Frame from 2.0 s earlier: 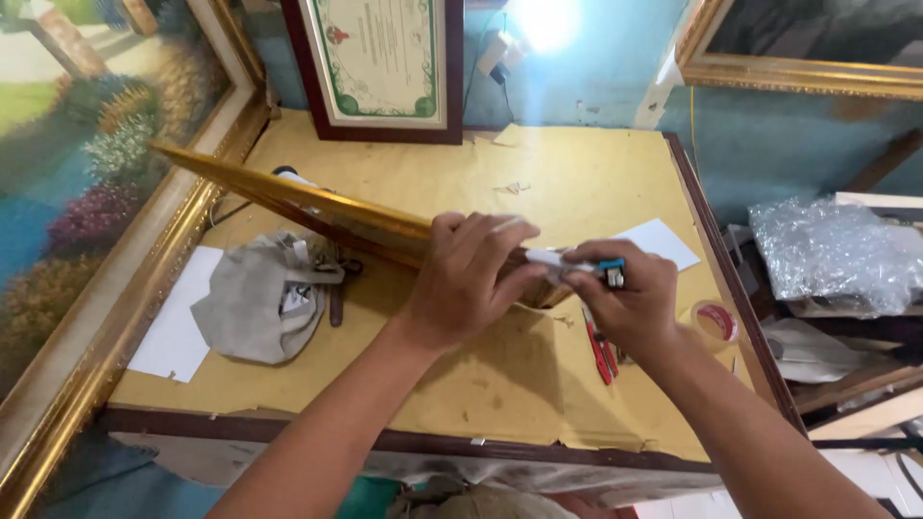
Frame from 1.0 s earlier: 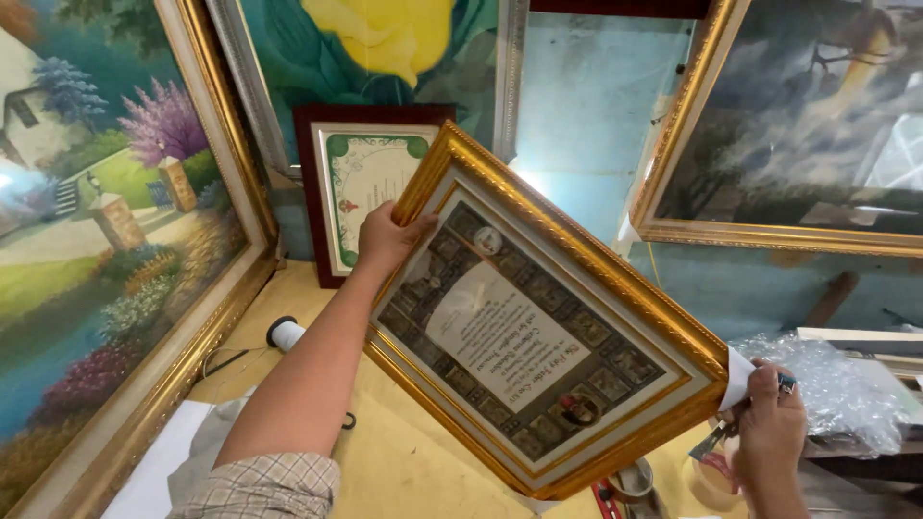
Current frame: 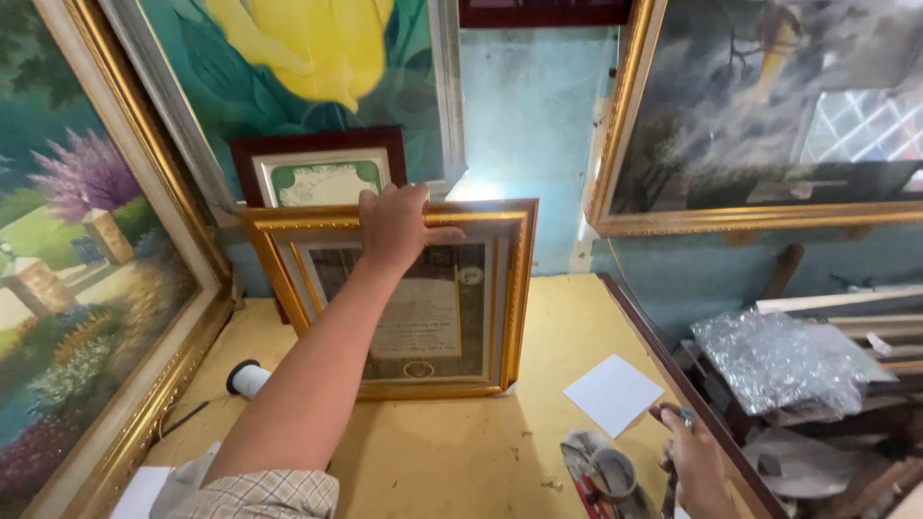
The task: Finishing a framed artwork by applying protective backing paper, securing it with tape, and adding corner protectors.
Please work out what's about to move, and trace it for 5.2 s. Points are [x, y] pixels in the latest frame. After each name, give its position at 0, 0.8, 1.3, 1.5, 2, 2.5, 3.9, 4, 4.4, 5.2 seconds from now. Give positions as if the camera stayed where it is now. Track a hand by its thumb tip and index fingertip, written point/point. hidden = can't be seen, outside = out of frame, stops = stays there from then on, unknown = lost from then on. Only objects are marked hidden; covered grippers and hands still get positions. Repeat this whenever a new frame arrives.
gold-framed certificate: [404, 303] [421, 296] [424, 285] [410, 292] [416, 306] [420, 307] [382, 440] [391, 452] [382, 469] [375, 475]
blue and metal stapler: [681, 440] outside [731, 462] [680, 397] [560, 290] [551, 300] [602, 429] [617, 460] [567, 466] [557, 478]
white paper corner protector: [511, 389] [514, 394] [521, 387] [522, 385] [535, 382] [539, 385] hidden hidden hidden hidden
white paper corner protector: hidden outside [706, 453] [673, 353] [537, 225] [537, 236] [562, 457] [562, 482] outside outside
left hand: [469, 237]/[417, 218] [453, 207]/[436, 177] [469, 212]/[428, 180] [468, 228]/[423, 195] [519, 254]/[495, 239] [515, 242]/[494, 243] [544, 469]/[547, 442] [535, 483]/[550, 464] outside/[541, 498] outside/[526, 509]
right hand: [667, 411]/[656, 407] outside/[705, 510] [693, 417]/[708, 436] [691, 339]/[670, 332] [546, 244]/[556, 251] [536, 254]/[545, 265] [584, 413]/[571, 413] [597, 396]/[597, 428] [574, 497]/[550, 450] outside/[523, 478]

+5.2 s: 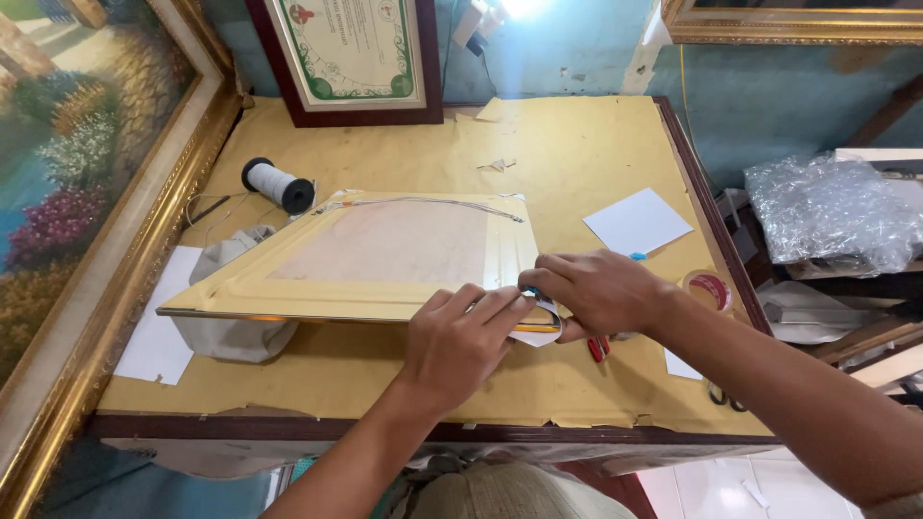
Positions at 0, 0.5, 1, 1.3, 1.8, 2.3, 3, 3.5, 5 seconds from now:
gold-framed certificate: [375, 259] [368, 257] [326, 204] [364, 112] [399, 83] [385, 88] [345, 182] [344, 213] [304, 207]
blue and metal stapler: [562, 285] [575, 266] [569, 241] [584, 115] [589, 54] [558, 37] [589, 220] [524, 217] [494, 198]
white paper corner protector: [538, 326] [533, 326] [519, 241] [512, 78] [537, 9] [522, 42] [508, 197] [479, 261] [451, 243]
left hand: [509, 332]/[525, 306] [508, 325]/[516, 306] [495, 253]/[491, 233] [508, 55]/[512, 43] outside [515, 9]/outside [483, 206]/[477, 204] [448, 267]/[452, 259] [421, 248]/[417, 239]
right hand: [541, 328]/[528, 283] [549, 348]/[526, 291] [514, 248]/[517, 226] [534, 116]/[539, 96] [550, 49]/outside [526, 41]/[530, 10] [557, 205]/[545, 171] [514, 211]/[520, 233] [489, 197]/[482, 211]

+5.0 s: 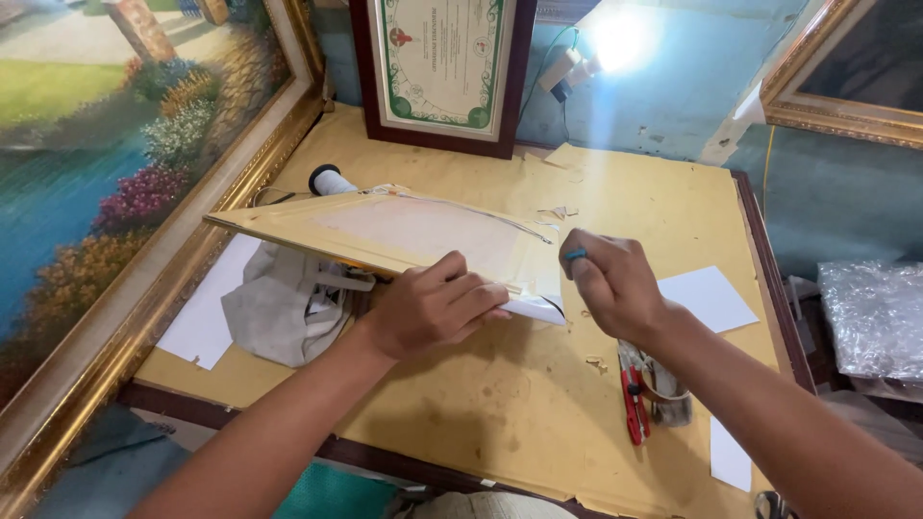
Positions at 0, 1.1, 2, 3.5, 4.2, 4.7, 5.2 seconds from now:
gold-framed certificate: [397, 242] [388, 233] [396, 123] [494, 196] [508, 185] [509, 178] [540, 191]
blue and metal stapler: [581, 262] [549, 288] [575, 146] [733, 319] [766, 451] [822, 375] [807, 186]
white paper corner protector: [537, 307] [524, 297] [520, 105] [621, 321] [627, 313] [634, 309] [677, 312]
white paper corner protector: [730, 454] [730, 454] hidden hidden [759, 446] [810, 345] [787, 159]
left hand: [505, 306]/[501, 295] [505, 299]/[473, 293] [377, 110]/[344, 96] [587, 166]/[569, 125] [631, 134]/[572, 101] [644, 134]/[590, 90] [747, 218]/[727, 152]
right hand: [577, 261]/[565, 272] [532, 307]/[505, 277] [512, 105]/[533, 82] [701, 315]/[708, 301] [718, 451]/[767, 450] [788, 361]/[795, 367] [749, 178]/[779, 162]

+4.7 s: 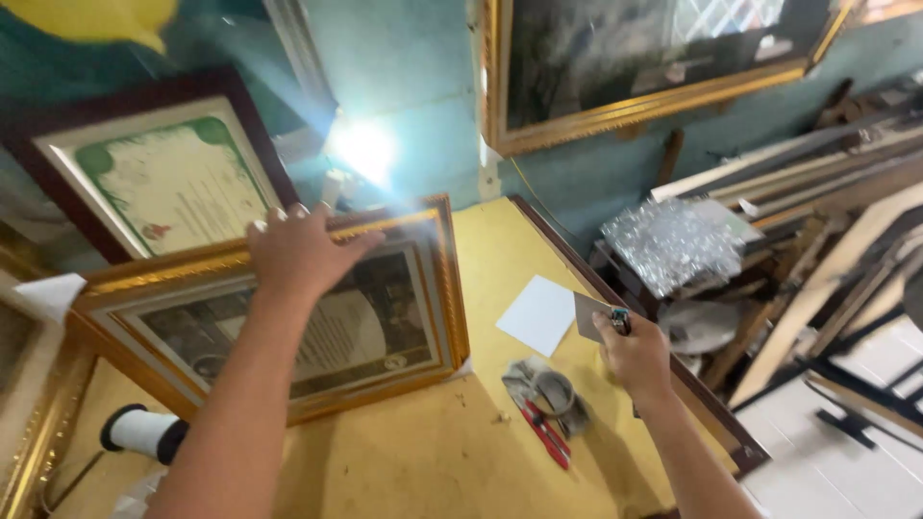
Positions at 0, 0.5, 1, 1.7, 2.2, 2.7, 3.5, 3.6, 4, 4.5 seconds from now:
gold-framed certificate: [296, 324] [317, 331] [323, 329] [292, 347] [287, 363] [270, 391] [284, 494] [289, 489] [294, 499] [282, 518]
blue and metal stapler: [622, 324] [511, 218] [509, 238] [485, 287] [508, 281] [510, 323] [549, 428] [553, 419] [521, 402] [532, 427]
white paper corner protector: [464, 368] [484, 359] [484, 353] [470, 368] [467, 377] hidden hidden hidden hidden hidden
white paper corner protector: [591, 316] [462, 228] [454, 231] [449, 241] [457, 260] [461, 286] [503, 432] [502, 433] [504, 462] [502, 481]
left hand: [384, 236]/[328, 219] [479, 267]/[447, 221] [459, 238]/[430, 243] [465, 251]/[429, 255] [468, 271]/[436, 271] [474, 291]/[436, 300] [491, 449]/[490, 426] [488, 453]/[487, 431] [485, 483]/[485, 458] [480, 496]/[482, 476]
right hand: [597, 328]/[605, 328] [473, 231]/[486, 210] [464, 236]/[489, 215] [464, 270]/[479, 239] [479, 265]/[484, 239] [474, 302]/[486, 275] [528, 408]/[509, 380] [521, 390]/[504, 376] [521, 397]/[531, 420] [520, 472]/[479, 433]

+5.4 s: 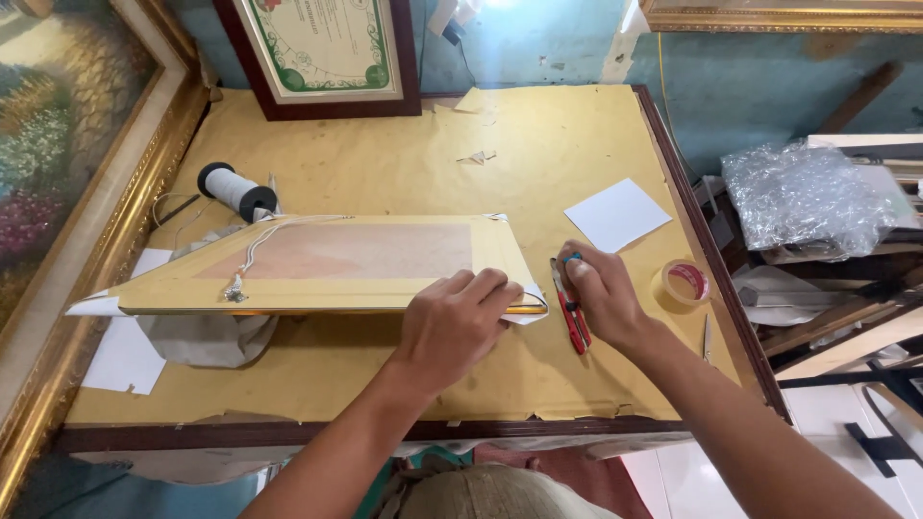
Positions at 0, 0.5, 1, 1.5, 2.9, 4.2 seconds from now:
gold-framed certificate: [332, 264] [333, 255] [328, 254] [307, 184] [317, 190] [305, 281]
blue and metal stapler: [574, 268] [554, 277] [556, 286] [577, 209] [614, 193] [538, 287]
white paper corner protector: [528, 304] [529, 297] [527, 295] [515, 201] [536, 178] [505, 323]
left hand: [503, 316]/[512, 296] [507, 301]/[511, 284] [507, 300]/[510, 288] [517, 215]/[521, 186] [521, 174]/[517, 162] [485, 333]/[482, 313]
right hand: [572, 265]/[560, 286] [540, 305]/[537, 255] [541, 299]/[533, 268] [531, 218]/[550, 183] [580, 167]/[562, 154] [503, 331]/[479, 294]

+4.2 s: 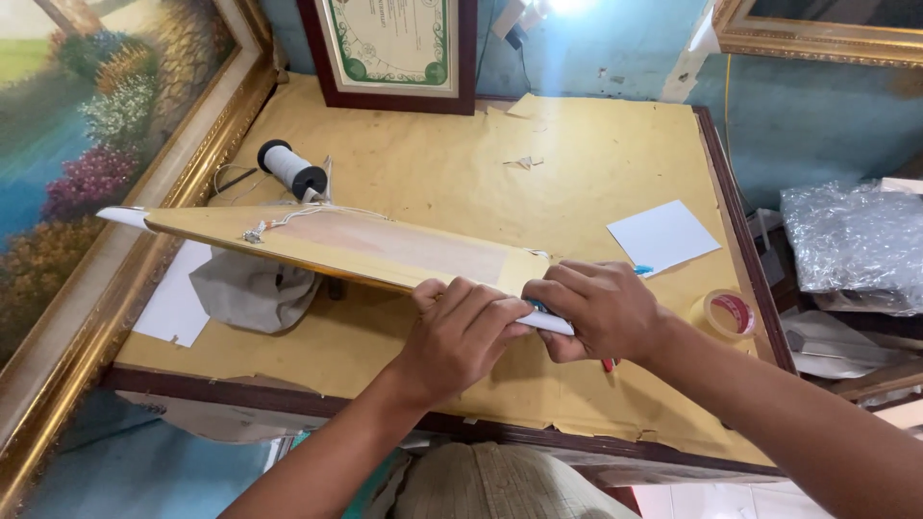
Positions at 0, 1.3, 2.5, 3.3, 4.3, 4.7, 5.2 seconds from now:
gold-framed certificate: [361, 252] [340, 239] [387, 117] [363, 34] outside outside [708, 24]
blue and metal stapler: [584, 291] [535, 283] [543, 309] [528, 313] hidden hidden hidden
white paper corner protector: hidden hidden hidden hidden [839, 104] [802, 107] [759, 131]
white paper corner protector: hidden hidden [519, 226] [583, 85] outside outside outside
white paper corner protector: [547, 321] [538, 301] [596, 64] outside outside outside outside
left hand: [528, 327]/[526, 308] [523, 308]/[507, 292] [595, 56]/[567, 38] outside outside outside outside/[582, 6]
right hand: [542, 331]/[522, 291] [538, 307]/[500, 267] [540, 313]/[544, 314] [527, 177]/[534, 207] outside outside outside/[846, 4]

